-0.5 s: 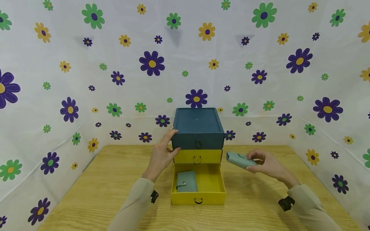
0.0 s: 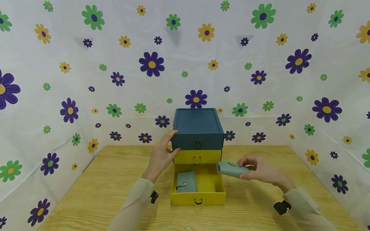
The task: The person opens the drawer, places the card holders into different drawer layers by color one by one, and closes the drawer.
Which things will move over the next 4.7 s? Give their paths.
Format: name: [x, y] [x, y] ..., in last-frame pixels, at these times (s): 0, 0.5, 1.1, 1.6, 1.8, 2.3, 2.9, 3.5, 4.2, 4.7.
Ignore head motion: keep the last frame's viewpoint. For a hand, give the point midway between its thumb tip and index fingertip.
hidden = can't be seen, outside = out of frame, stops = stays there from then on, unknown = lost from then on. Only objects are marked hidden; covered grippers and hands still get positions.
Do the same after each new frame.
pale green card holder: [233, 169] [216, 174] [213, 181] [210, 185] [210, 185] [208, 182] [205, 179] [205, 180] [206, 177] [206, 177]
right hand: [230, 168] [213, 172] [203, 175] [202, 181] [204, 182] [201, 177] [198, 176] [196, 177] [187, 196] [192, 204]

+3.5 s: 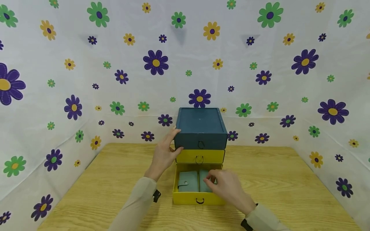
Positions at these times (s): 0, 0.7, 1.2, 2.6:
right hand: [198, 177] [189, 195] [194, 203] unknown

